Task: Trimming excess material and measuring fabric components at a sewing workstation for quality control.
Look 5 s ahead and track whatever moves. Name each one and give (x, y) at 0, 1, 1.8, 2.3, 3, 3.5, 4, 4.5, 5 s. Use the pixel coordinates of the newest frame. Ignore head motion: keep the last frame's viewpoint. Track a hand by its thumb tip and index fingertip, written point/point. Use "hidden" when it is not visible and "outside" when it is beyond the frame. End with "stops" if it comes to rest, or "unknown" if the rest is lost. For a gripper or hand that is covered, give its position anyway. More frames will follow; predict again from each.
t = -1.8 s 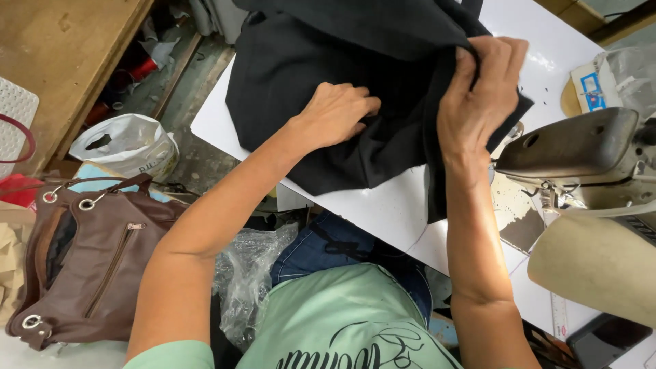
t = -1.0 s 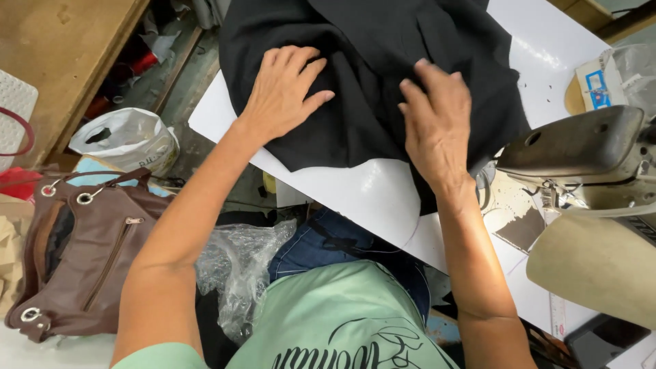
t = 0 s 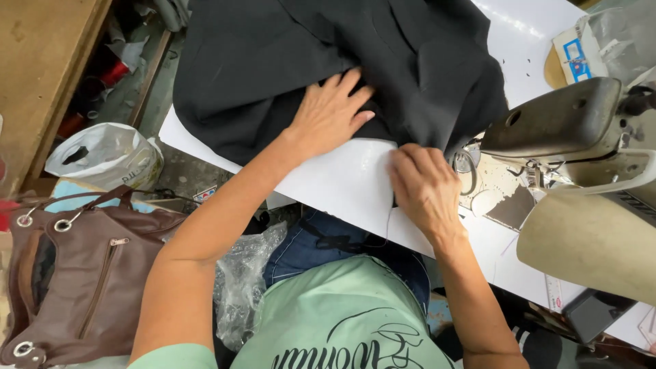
left hand: (370, 116)/(368, 94) (347, 64)/(342, 50) (206, 140)/(214, 139) (214, 88)/(201, 84) (196, 148)/(171, 109) (304, 159)/(294, 105) (352, 147)/(359, 99) (354, 132)/(358, 96) (352, 106)/(358, 104)
right hand: (395, 165)/(396, 157) (414, 141)/(412, 132) (295, 101)/(278, 75) (297, 95)/(290, 59) (302, 95)/(303, 64) (303, 108)/(305, 74) (374, 150)/(383, 120) (401, 135)/(411, 105) (419, 137)/(400, 135)

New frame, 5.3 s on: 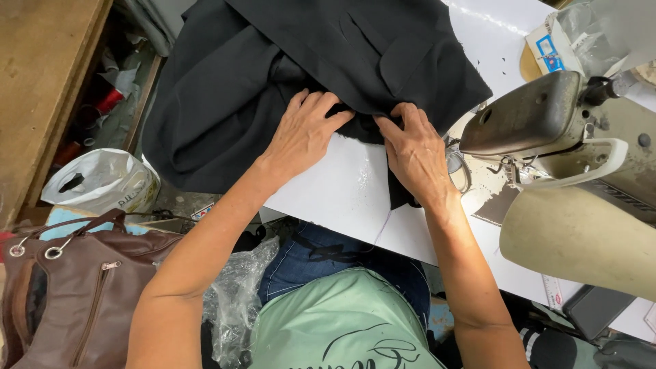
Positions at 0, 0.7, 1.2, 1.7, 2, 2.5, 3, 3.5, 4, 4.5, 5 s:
black jacket: (313, 67) (313, 71) (314, 77) (310, 75) (310, 76) (314, 50) (313, 46) (403, 86) stops
left hand: (336, 118)/(347, 119) (335, 124)/(352, 119) (336, 123)/(350, 123) (329, 120)/(345, 120) (262, 122)/(279, 119) (227, 97)/(245, 80) (208, 88)/(225, 93) (289, 163)/(263, 110) (294, 174)/(265, 120) (327, 188)/(309, 126) (371, 221)/(389, 185)
right hand: (393, 130)/(380, 127) (382, 127)/(391, 134) (385, 149)/(377, 138) (373, 154)/(379, 153) (318, 122)/(302, 123) (292, 106)/(275, 73) (294, 110)/(278, 76) (294, 121)/(284, 79) (293, 128)/(290, 76) (415, 307)/(402, 257) (470, 305)/(472, 312)

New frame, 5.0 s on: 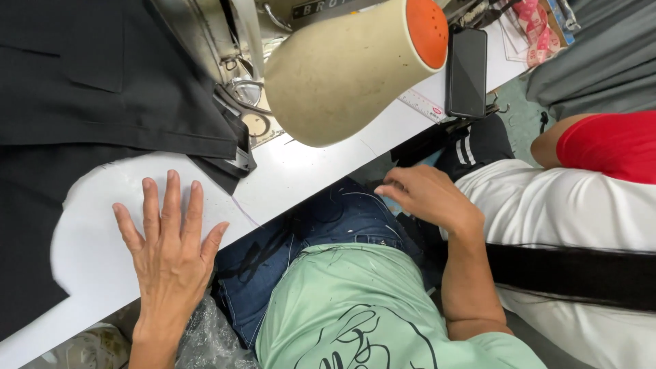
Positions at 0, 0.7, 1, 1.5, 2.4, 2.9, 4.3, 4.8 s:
pink measuring tape: (535, 29) (535, 29) (529, 1) outside outside outside (147, 279) (142, 297)
left hand: (225, 222)/(197, 183) (221, 221)/(198, 189) (221, 220)/(198, 190) (221, 224)/(198, 191) (219, 222)/(196, 188) (221, 225)/(197, 193) outside outside
right hand: (379, 191)/(390, 191) (431, 129)/(431, 140) (536, 17)/outside (565, 8)/(551, 2) outside (645, 48)/(611, 6) (89, 240)/(58, 245) (46, 293)/(18, 311)

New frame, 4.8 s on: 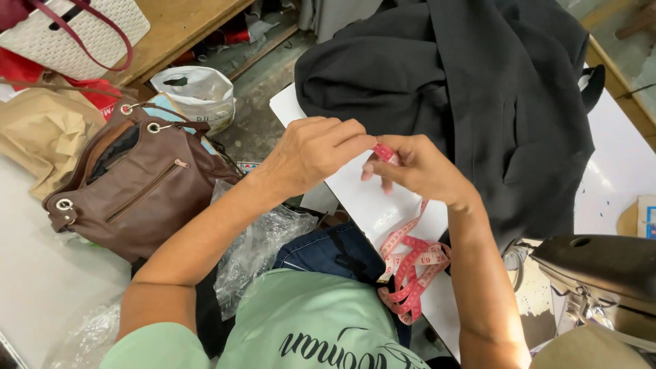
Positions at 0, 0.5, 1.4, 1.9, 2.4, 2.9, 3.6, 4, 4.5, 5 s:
pink measuring tape: (412, 261) (410, 256) (399, 252) stops
left hand: (367, 138)/(369, 146) (367, 131)/(371, 128) (340, 138)/(348, 129) (336, 141)/(345, 128) (334, 141)/(344, 128) (335, 142)/(345, 129) (335, 142)/(343, 126) (346, 141)/(348, 135) (347, 140)/(342, 145) (345, 140)/(341, 147)
right hand: (374, 171)/(360, 156) (399, 136)/(382, 116) (366, 136)/(361, 137) (365, 138)/(362, 138) (365, 136)/(360, 138) (364, 137)/(360, 138) (363, 137)/(358, 138) (363, 137)/(359, 139) (368, 136)/(361, 131) (387, 133)/(387, 130)

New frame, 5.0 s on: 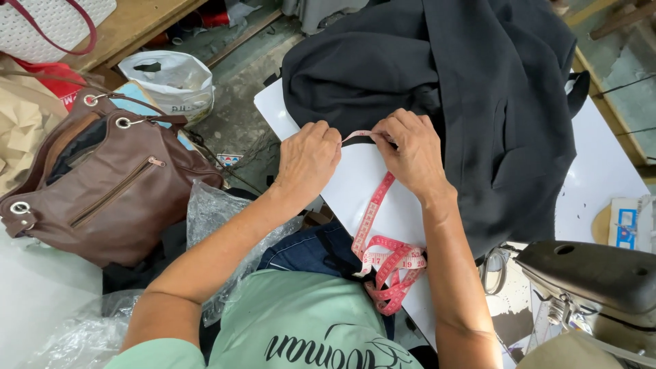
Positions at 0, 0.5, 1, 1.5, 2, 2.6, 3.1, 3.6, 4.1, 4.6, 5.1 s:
pink measuring tape: (386, 258) (387, 257) (386, 258) (386, 257) (391, 259) (397, 260) stops
left hand: (334, 143)/(330, 150) (335, 145)/(330, 152) (335, 145)/(329, 152) (359, 141)/(358, 143) (359, 140)/(356, 147) (358, 139)/(358, 145) (358, 140)/(358, 144) (360, 138)/(358, 143) stops
right hand: (378, 137)/(378, 134) (377, 138)/(375, 140) (380, 137)/(376, 138) (380, 138)/(377, 140) (405, 157)/(410, 136) (408, 154)/(409, 155) (415, 147)/(414, 145) stops

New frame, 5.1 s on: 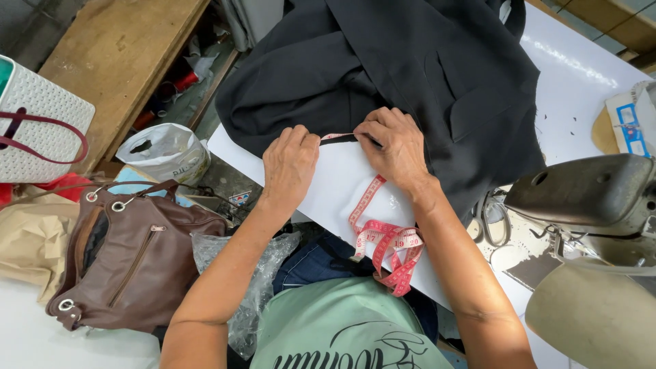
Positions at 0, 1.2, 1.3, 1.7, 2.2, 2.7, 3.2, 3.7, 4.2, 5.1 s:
black jacket: (395, 82) (384, 96) (383, 93) (363, 83) (250, 167) (116, 266) stops
pink measuring tape: (386, 244) (382, 235) (341, 256) (385, 239) (374, 214) (348, 224) (445, 252) (461, 235) (451, 228) (377, 209)
black collar strip with white interfacing: hidden (433, 239) (433, 239) (445, 167) (457, 131) (404, 134) (405, 147) (295, 128) (293, 128) (304, 123)
left hand: (312, 142)/(312, 148) (404, 117)/(399, 76) (392, 85)/(391, 66) (299, 56)/(294, 47) unknown
right hand: (362, 134)/(359, 135) (343, 251)/(341, 258) (358, 260)/(351, 262) (398, 239)/(399, 240) (391, 233)/(389, 233) (375, 242)/(373, 242) (453, 265)/(452, 265) (467, 245)/(465, 243) (459, 234)/(453, 230) (408, 228)/(406, 231)

